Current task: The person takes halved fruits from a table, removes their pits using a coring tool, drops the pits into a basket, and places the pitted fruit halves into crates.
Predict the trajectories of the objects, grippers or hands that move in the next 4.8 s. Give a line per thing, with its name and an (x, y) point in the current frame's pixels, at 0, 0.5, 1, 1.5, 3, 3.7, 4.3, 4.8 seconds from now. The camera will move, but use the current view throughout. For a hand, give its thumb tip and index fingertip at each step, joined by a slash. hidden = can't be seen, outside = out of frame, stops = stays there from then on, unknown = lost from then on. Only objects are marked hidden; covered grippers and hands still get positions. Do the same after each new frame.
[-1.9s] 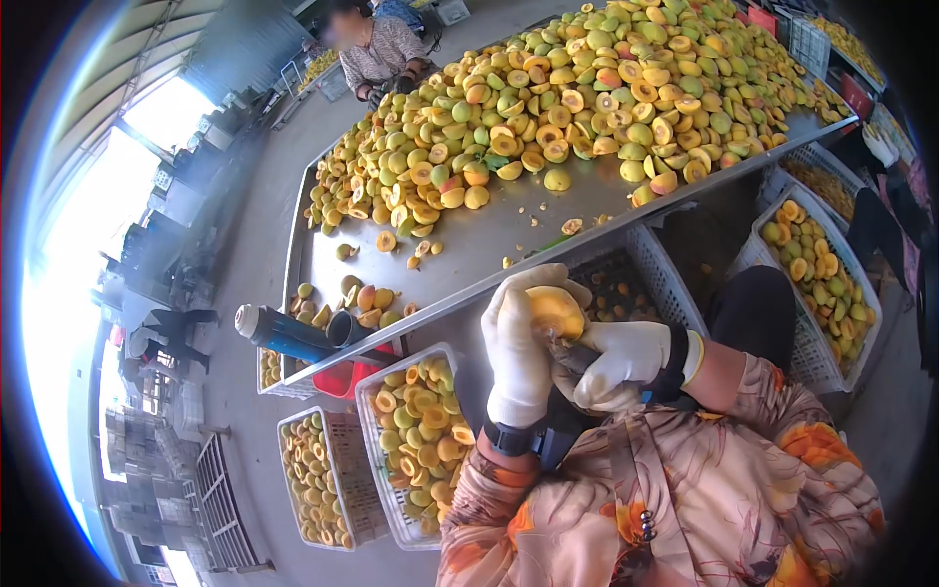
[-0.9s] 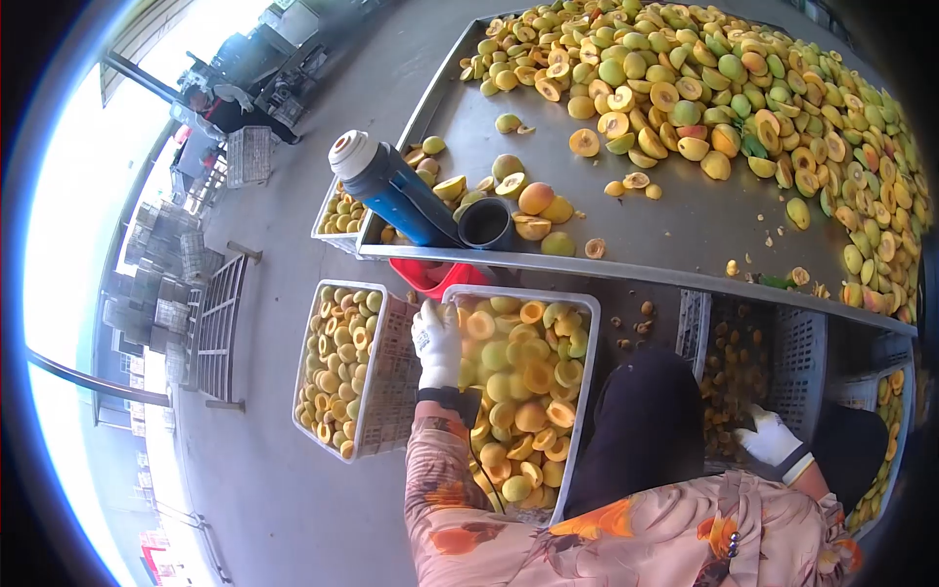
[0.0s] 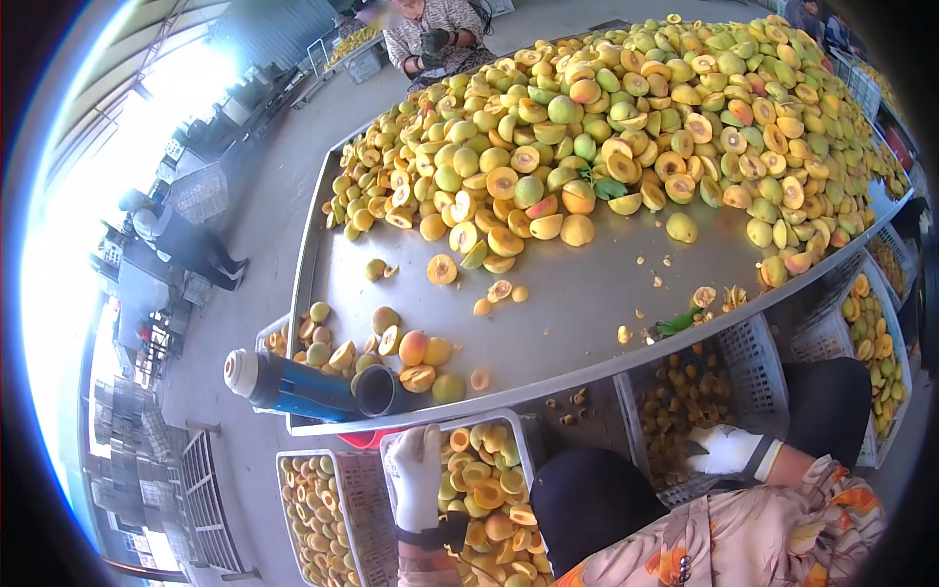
metal coring tool: (693, 448) (711, 438) (727, 425) (755, 469) (772, 489) (776, 488) (805, 481) (831, 416)
yellow peach half: (499, 263) (472, 230) (578, 300) (741, 450) (779, 478) (784, 479) (775, 494) (783, 466)
left hand: (431, 435)/(426, 429) (523, 240)/(489, 225) (583, 280)/(581, 277) (742, 463)/(736, 403) (796, 475)/(793, 448) (804, 476)/(797, 438) (787, 530)/(793, 439) (799, 515)/(800, 420)
right hand: (689, 464)/(690, 443) (708, 457)/(712, 437) (728, 450)/(732, 427) (748, 496)/(763, 463) (762, 516)/(767, 490) (774, 505)/(781, 480) (785, 522)/(793, 486) (807, 453)/(818, 420)

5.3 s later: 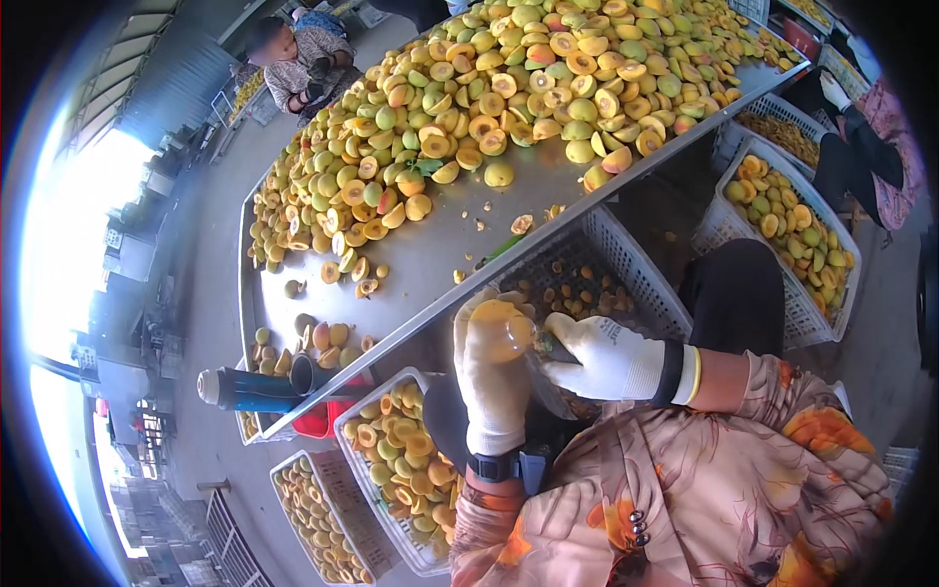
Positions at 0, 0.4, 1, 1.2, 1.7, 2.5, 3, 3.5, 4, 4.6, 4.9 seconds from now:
metal coring tool: (546, 343) (529, 358) (521, 345) (519, 349) (516, 349) (527, 345) (559, 370) (581, 387) (565, 383) (575, 382) (571, 369)
yellow peach half: (497, 329) (493, 338) (485, 321) (479, 325) (480, 325) (506, 323) (543, 339) (502, 359) (390, 546) hidden hidden
left hand: (471, 323)/(491, 292) (461, 330)/(480, 304) (447, 309)/(480, 299) (443, 310)/(476, 301) (450, 312)/(475, 302) (479, 300)/(517, 297) (524, 314)/(551, 312) (419, 348)/(501, 302) (370, 543)/(372, 536) (407, 509)/(391, 516) (399, 509)/(388, 511)
right hand: (547, 364)/(550, 345) (531, 368)/(533, 355) (518, 364)/(515, 346) (511, 371)/(507, 359) (516, 378)/(514, 366) (536, 379)/(548, 377) (564, 410)/(579, 406) (611, 439)/(611, 431) (572, 405)/(573, 393) (572, 408)/(576, 381) (574, 392)/(582, 371)

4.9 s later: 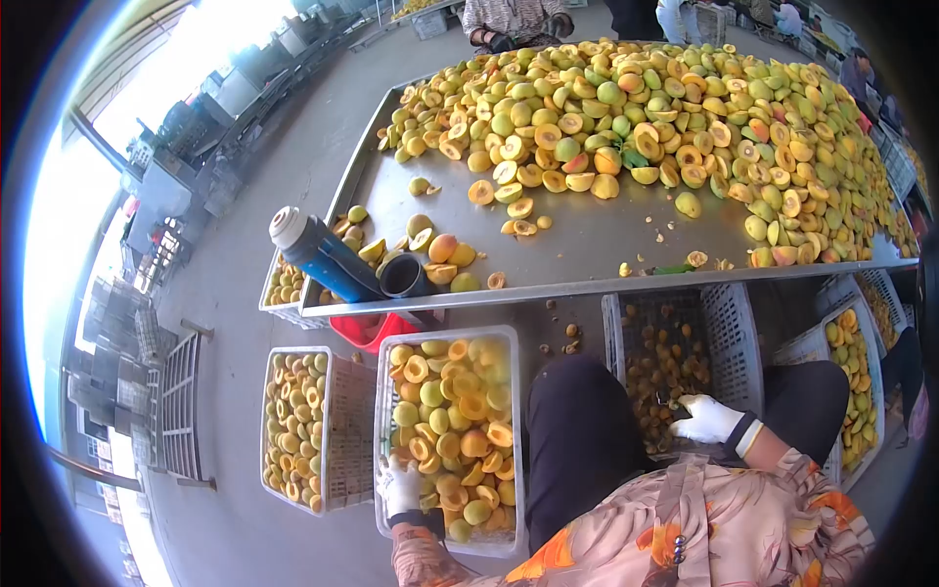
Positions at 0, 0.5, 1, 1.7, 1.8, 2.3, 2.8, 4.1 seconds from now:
metal coring tool: (676, 406) (686, 386) (679, 388) (694, 330) (705, 340) (722, 387) (734, 382) (730, 390)
yellow-orange peach half: (442, 273) (442, 273) (464, 267) (648, 286) (675, 301) (732, 346) (740, 347) (742, 348)
left hand: (411, 461)/(395, 456) (447, 263)/(434, 271) (477, 248)/(453, 229) (664, 273)/(654, 252) (674, 278)/(677, 263) (750, 328)/(739, 308) (760, 324)/(750, 308) (758, 317)/(753, 314)
right hand: (674, 428)/(680, 412) (683, 406)/(687, 392) (682, 403)/(688, 395) (694, 354)/(697, 335) (705, 350)/(699, 342) (711, 401)/(716, 381) (729, 397)/(737, 376) (723, 417)/(708, 384)

